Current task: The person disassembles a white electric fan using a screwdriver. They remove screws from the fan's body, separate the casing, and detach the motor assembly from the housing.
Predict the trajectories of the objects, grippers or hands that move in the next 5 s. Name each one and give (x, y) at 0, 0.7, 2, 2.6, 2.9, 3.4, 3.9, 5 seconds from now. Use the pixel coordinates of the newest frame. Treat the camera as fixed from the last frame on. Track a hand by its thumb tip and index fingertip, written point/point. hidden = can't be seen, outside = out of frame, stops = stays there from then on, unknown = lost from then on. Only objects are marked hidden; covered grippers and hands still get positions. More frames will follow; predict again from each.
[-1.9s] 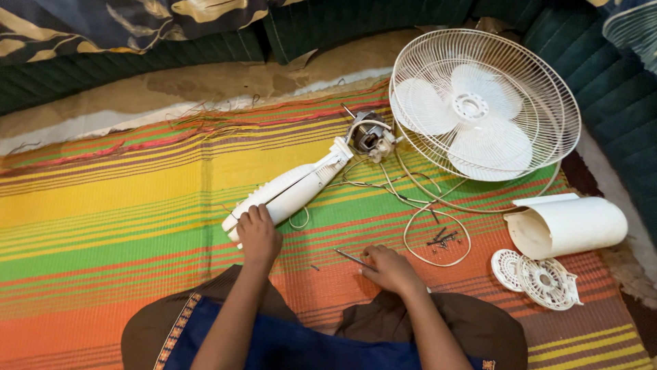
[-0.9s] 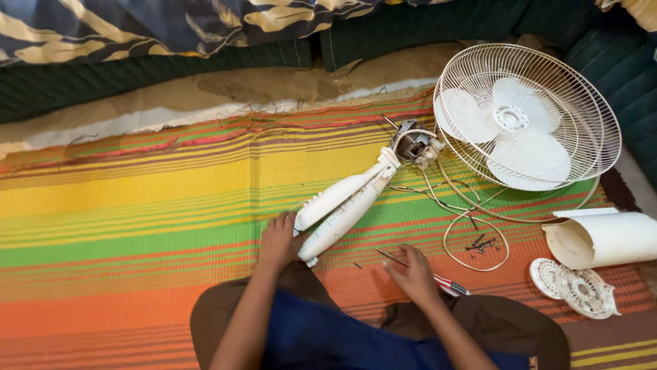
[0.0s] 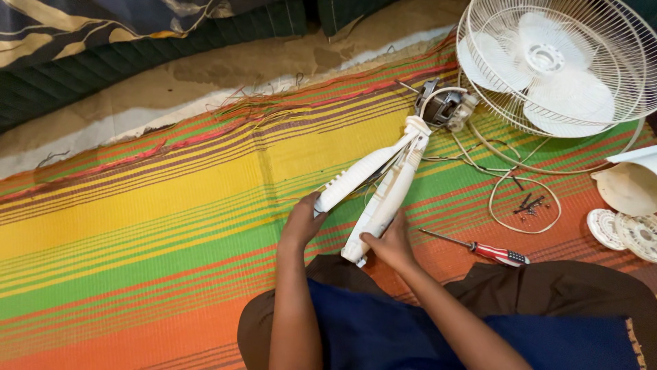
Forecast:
white fan column with motor: (386, 177) (391, 178) (413, 184) (412, 179) (412, 182) (415, 181) (421, 183) (415, 193)
left hand: (325, 213)/(319, 193) (330, 213)/(322, 194) (368, 244)/(373, 229) (360, 234)/(350, 209) (360, 228)/(358, 216) (354, 224)/(354, 225) (354, 218)/(354, 224) (413, 243)/(378, 222)
right hand: (364, 233)/(390, 206) (383, 205)/(398, 194) (401, 223)/(394, 204) (397, 209)/(397, 201) (375, 235)/(372, 226) (375, 227)/(374, 221) (422, 219)/(442, 196) (417, 241)/(422, 219)

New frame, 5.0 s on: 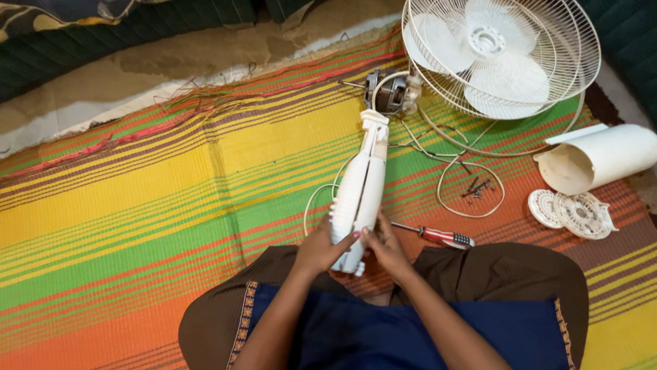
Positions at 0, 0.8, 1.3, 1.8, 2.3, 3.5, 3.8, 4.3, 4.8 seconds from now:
white fan column with motor: (362, 183) (342, 164) (333, 163) (309, 168) (302, 191) (314, 199) (318, 199) (321, 214) (321, 238)
left hand: (356, 234)/(327, 214) (328, 231)/(305, 180) (318, 210)/(294, 167) (280, 213)/(266, 173) (263, 218)/(254, 185) (391, 142)/(376, 152) (395, 143)/(387, 148) (421, 187)/(400, 163) (431, 234)/(417, 201)
right hand: (366, 230)/(373, 208) (386, 159)/(389, 152) (391, 111)/(418, 87) (374, 128)/(397, 106) (388, 181)/(401, 169) (412, 191)/(404, 190) (414, 190)/(403, 195) (430, 176)/(404, 180) (415, 179)/(402, 186)

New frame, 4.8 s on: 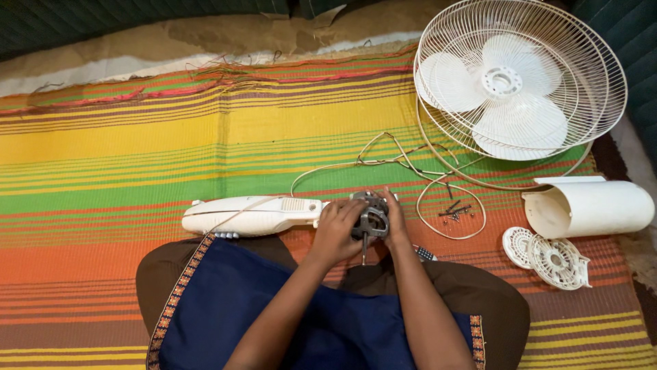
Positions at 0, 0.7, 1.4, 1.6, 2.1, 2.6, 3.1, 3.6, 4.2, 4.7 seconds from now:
white fan column with motor: (277, 214) (274, 207) (271, 209) (272, 208) (259, 209) (252, 207) (249, 217) (258, 207) (259, 194) (266, 193)
left hand: (373, 236)/(365, 201) (362, 217)/(350, 193) (352, 239)/(344, 197) (350, 240)/(336, 191) (294, 210)/(306, 197) (302, 222)/(303, 208) (295, 224)/(303, 214) (306, 216)/(313, 191) (344, 221)/(345, 180) (352, 226)/(351, 179)
right hand: (388, 188)/(376, 193) (388, 205)/(373, 201) (386, 209)/(385, 204) (378, 209)/(383, 199) (384, 208)/(386, 198) (350, 220)/(375, 191) (376, 190)/(369, 186) (356, 196)/(361, 179) (345, 226)/(358, 176) (358, 231)/(362, 178)

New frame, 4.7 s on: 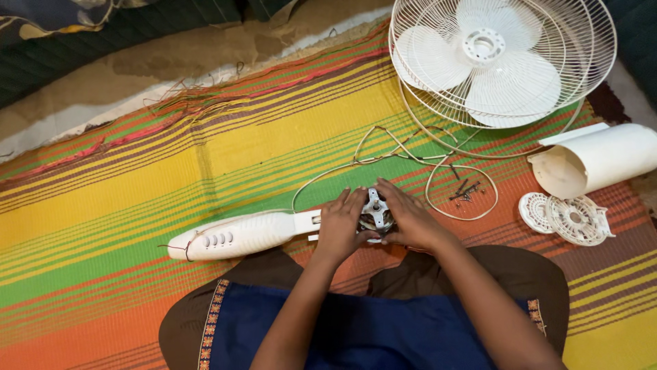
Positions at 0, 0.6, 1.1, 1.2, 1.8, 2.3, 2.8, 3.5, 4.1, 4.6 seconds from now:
white fan column with motor: (275, 228) (276, 230) (276, 231) (275, 229) (271, 237) (271, 240) (272, 242) (388, 281) (385, 337) (360, 361)
left hand: (377, 239)/(365, 190) (375, 238)/(361, 193) (373, 235)/(356, 192) (373, 231)/(355, 191) (372, 247)/(349, 198) (373, 249)/(360, 202) (375, 255)/(358, 204) (396, 318)/(351, 199) outside/(352, 235) outside/(310, 304)
right hand: (385, 243)/(377, 186) (382, 244)/(381, 186) (382, 240)/(388, 185) (388, 235)/(390, 185) (384, 239)/(388, 194) (378, 245)/(384, 199) (383, 244)/(393, 199) (411, 345)/(484, 272) outside/(416, 328) outside/(390, 347)

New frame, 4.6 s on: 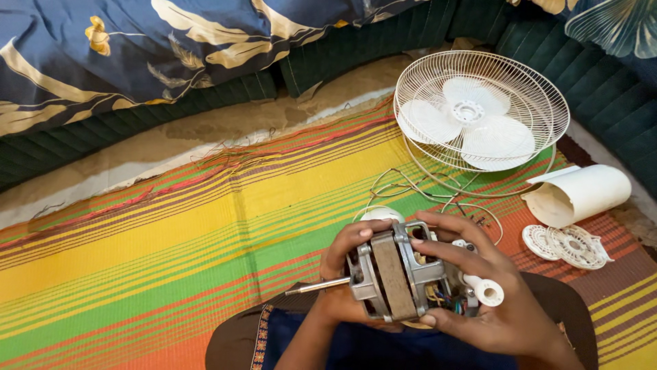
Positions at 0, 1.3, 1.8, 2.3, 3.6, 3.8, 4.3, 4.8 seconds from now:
white fan column with motor: (398, 272) (351, 237) (392, 233) (467, 241) (452, 241) (447, 240) (449, 242) (452, 242)
left hand: (405, 328)/(364, 234) (333, 265)/(298, 211) (326, 242)/(325, 211) (303, 259)/(337, 242) (335, 241)/(350, 241) (333, 240)/(351, 238) (333, 242)/(349, 239) (325, 249)/(345, 241)
right hand: (425, 317)/(418, 244) (375, 272)/(388, 214) (389, 250)/(400, 217) (425, 245)/(417, 226) (402, 259)/(398, 231) (381, 270)/(384, 228) (370, 270)/(366, 232) (370, 262)/(367, 225)

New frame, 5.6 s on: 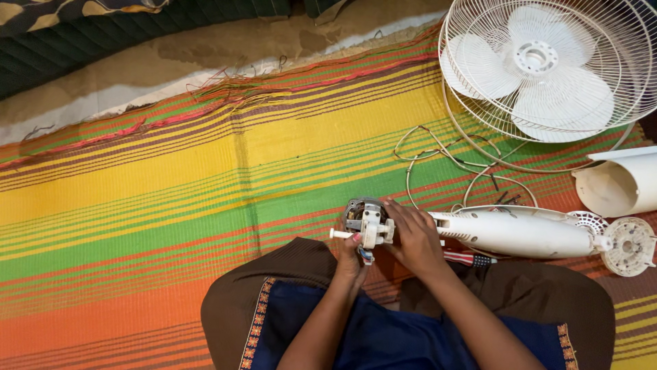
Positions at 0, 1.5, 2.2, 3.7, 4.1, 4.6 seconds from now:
left hand: (360, 232)/(357, 209) (358, 236)/(356, 207) (356, 245)/(358, 223) (353, 233)/(351, 206) stops
right hand: (385, 246)/(387, 203) (389, 251)/(400, 205) (526, 192)/(531, 189) (395, 236)/(394, 223) (400, 231)/(392, 219) (402, 227)/(393, 215)

